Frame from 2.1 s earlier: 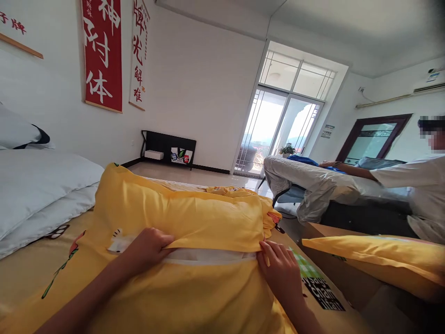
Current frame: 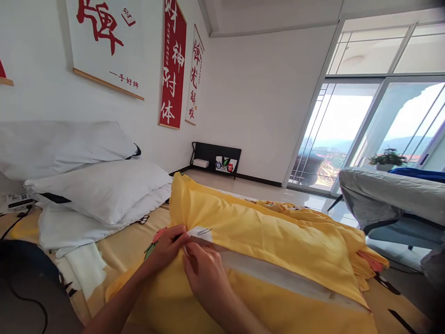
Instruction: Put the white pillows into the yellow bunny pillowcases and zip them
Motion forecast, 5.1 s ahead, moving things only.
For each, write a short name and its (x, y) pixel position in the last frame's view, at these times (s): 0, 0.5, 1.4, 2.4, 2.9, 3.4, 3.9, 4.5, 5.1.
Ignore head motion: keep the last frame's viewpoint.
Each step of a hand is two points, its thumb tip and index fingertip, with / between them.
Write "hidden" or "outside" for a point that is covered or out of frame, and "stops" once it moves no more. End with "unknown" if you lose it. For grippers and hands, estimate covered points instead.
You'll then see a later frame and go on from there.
pillow in yellow bunny pillowcase: (247, 265) (244, 264) (248, 261) (249, 267) (246, 262) (253, 274) (253, 283) (245, 273) (247, 276)
left hand: (191, 231)/(178, 242) (186, 228)/(186, 239) (182, 232)/(188, 229) (174, 233)/(178, 236) (184, 236)/(187, 235) (259, 279)/(259, 282) (250, 280)/(241, 287) (256, 264)/(251, 271) (337, 318)/(344, 323)
right hand: (188, 254)/(183, 259) (197, 239)/(190, 238) (192, 233)/(189, 234) (226, 244)/(224, 251) (271, 267)/(270, 274) (288, 300)/(281, 307) (322, 326)/(311, 325) outside outside

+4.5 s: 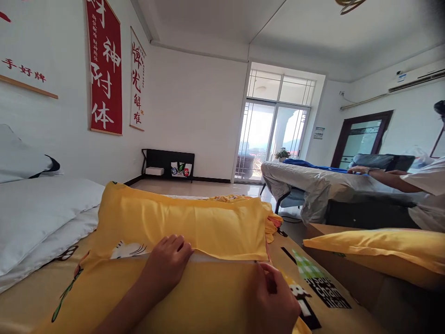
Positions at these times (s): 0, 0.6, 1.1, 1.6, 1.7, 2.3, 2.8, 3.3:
pillow in yellow bunny pillowcase: (179, 260) (185, 261) (190, 260) (180, 262) (180, 261) (178, 268) (176, 265) (175, 259)
left hand: (187, 248)/(185, 256) (238, 263)/(242, 264) (239, 255)/(243, 266) (246, 259)/(243, 270) (247, 258)/(245, 272) (255, 272)/(251, 282) (255, 275)/(251, 279) (260, 283)/(250, 282)
right hand: (259, 263)/(260, 266) (259, 278)/(255, 280) (260, 278)/(257, 282) (272, 281)/(270, 287) (266, 282)/(266, 289) (283, 275)/(286, 286) (261, 267)/(261, 265) (273, 272)/(274, 279)

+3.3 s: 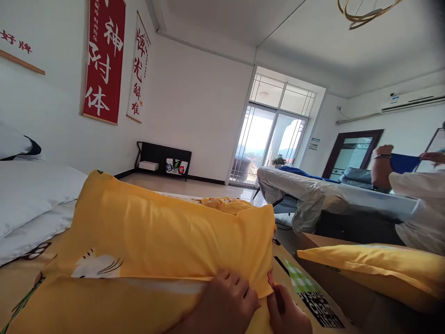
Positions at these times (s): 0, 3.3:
pillow in yellow bunny pillowcase: (163, 269) (174, 298)
left hand: (259, 301)/(248, 301) (77, 269)/(74, 255)
right hand: (272, 287)/(272, 294) (274, 275)/(278, 280)

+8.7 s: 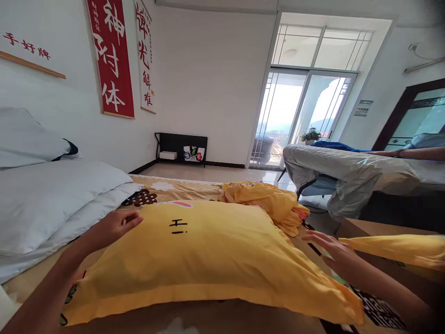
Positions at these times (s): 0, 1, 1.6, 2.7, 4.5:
left hand: (147, 217)/(136, 225) (177, 222)/(173, 212) (160, 226)/(159, 216) (96, 290)/(101, 260) (103, 294)/(100, 266)
right hand: (317, 255)/(302, 241) (263, 236)/(262, 228) (191, 223)/(190, 214) (325, 309)/(319, 277) (225, 249)/(224, 230)

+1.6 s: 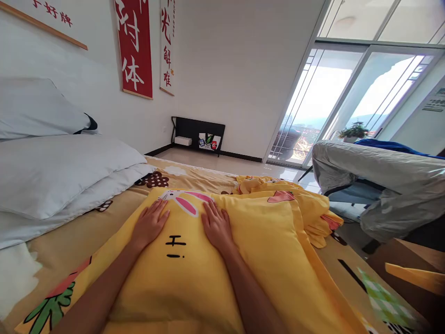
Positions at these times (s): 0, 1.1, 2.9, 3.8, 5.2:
pillow in yellow bunny pillowcase: (212, 260) (212, 260) (212, 260) (212, 260) (210, 248)
left hand: (169, 210)/(168, 199) (102, 267)/(106, 239) (111, 268)/(109, 242) (181, 182)/(180, 169) unknown
right hand: (202, 213)/(201, 202) outside/(361, 305) (239, 246)/(239, 226) (299, 225)/(294, 213) (278, 210)/(276, 214)

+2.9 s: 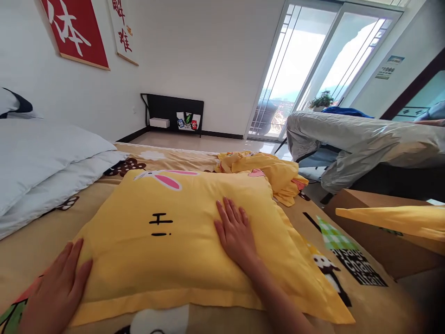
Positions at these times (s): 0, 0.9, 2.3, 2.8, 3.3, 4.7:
pillow in yellow bunny pillowcase: (195, 237) (195, 237) (196, 227) (200, 225) (204, 247) (202, 252)
left hand: (86, 267)/(77, 242) (143, 164)/(144, 150) unknown
right hand: (219, 221)/(219, 202) (270, 192)/(267, 183) (256, 183)/(255, 187) unknown

